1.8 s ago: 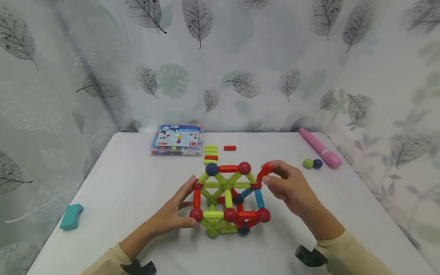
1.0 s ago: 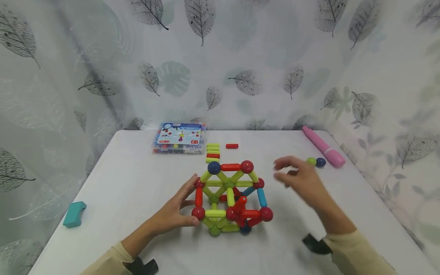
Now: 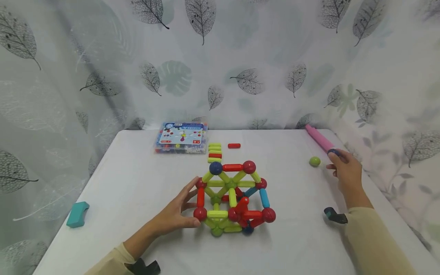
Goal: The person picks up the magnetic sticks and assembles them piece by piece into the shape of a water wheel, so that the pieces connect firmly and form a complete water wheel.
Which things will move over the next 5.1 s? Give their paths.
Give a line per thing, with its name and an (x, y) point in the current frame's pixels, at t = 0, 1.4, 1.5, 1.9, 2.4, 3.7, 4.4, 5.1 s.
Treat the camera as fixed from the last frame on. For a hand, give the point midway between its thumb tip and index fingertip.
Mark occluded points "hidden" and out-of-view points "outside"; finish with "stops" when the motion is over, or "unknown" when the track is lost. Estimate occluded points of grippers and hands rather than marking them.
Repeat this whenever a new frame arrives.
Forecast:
lime green magnetic stick: (214, 160) (214, 160) (214, 160) (215, 160) (215, 161) (197, 181) (223, 206) (224, 208)
left hand: (203, 197) (196, 168) (199, 160) (213, 162) (212, 163) (191, 171) (221, 198) (223, 202)

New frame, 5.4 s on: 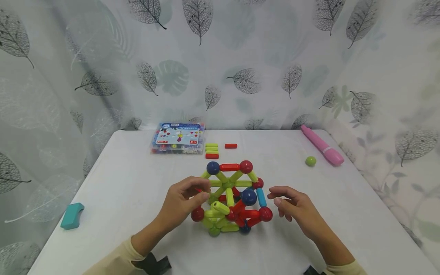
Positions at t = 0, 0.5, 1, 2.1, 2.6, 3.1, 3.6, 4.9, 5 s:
lime green magnetic ball: (311, 161) (311, 161) (292, 161) hidden hidden hidden (185, 177) (210, 200) (210, 200)
left hand: (211, 191) (193, 181) (198, 192) (206, 163) (232, 172) (218, 172) (189, 177) (208, 196) (203, 182)
right hand: (275, 192) (318, 160) (290, 161) unknown

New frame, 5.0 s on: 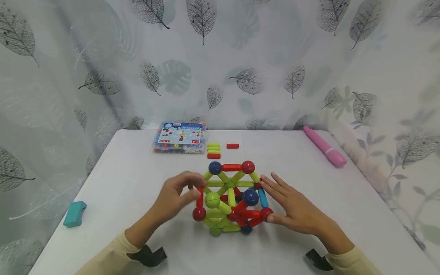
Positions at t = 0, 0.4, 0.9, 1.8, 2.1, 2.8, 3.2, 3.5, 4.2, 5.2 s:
red magnetic stick: (214, 156) (214, 156) (212, 158) (192, 165) (189, 185) (201, 205) (203, 207) stops
red magnetic stick: (232, 146) (232, 146) (232, 146) (232, 146) (232, 146) (232, 146) (232, 146) (232, 146) (232, 146) (244, 147)
left hand: (205, 182) (210, 153) (213, 161) (192, 165) (192, 186) (203, 206) (207, 208) (206, 209) (203, 195) (204, 198)

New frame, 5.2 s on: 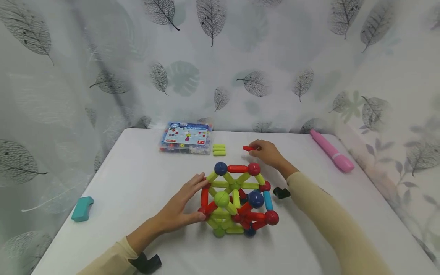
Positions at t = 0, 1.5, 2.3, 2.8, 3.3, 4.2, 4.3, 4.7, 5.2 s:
red magnetic stick: (250, 148) (267, 212) stops
lime green magnetic stick: (219, 154) (219, 154) (219, 154) (218, 154) (226, 151) (267, 151) (273, 154) (275, 164) (260, 183)
right hand: (252, 151) (267, 212) (234, 155) (224, 155) (232, 153) (269, 151) (274, 152) (276, 160) (260, 170)

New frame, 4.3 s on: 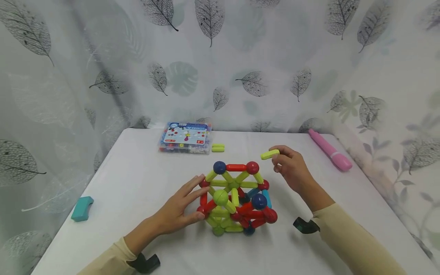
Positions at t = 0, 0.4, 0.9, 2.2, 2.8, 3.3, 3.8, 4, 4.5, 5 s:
lime green magnetic stick: (270, 154) (273, 164) (258, 182) stops
left hand: (210, 203) (210, 202) (210, 202) (210, 203) (209, 151) (221, 150) (220, 156) stops
right hand: (272, 152) (274, 160) (258, 170) (264, 175) (270, 195) stops

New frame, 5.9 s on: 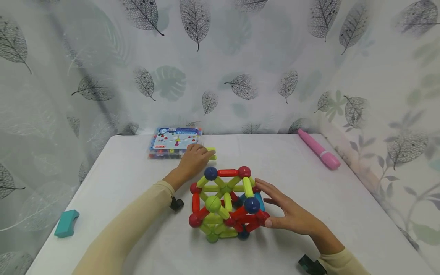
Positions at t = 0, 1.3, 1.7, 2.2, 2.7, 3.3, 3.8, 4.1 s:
lime green magnetic stick: (211, 157) (193, 180) (203, 187) (209, 188) stops
left hand: (213, 157) (194, 181) (203, 188) (209, 189) (208, 187) (198, 198) stops
right hand: (260, 201) (259, 200) (259, 200) (259, 201) (260, 201) (242, 150) (213, 148) (213, 151)

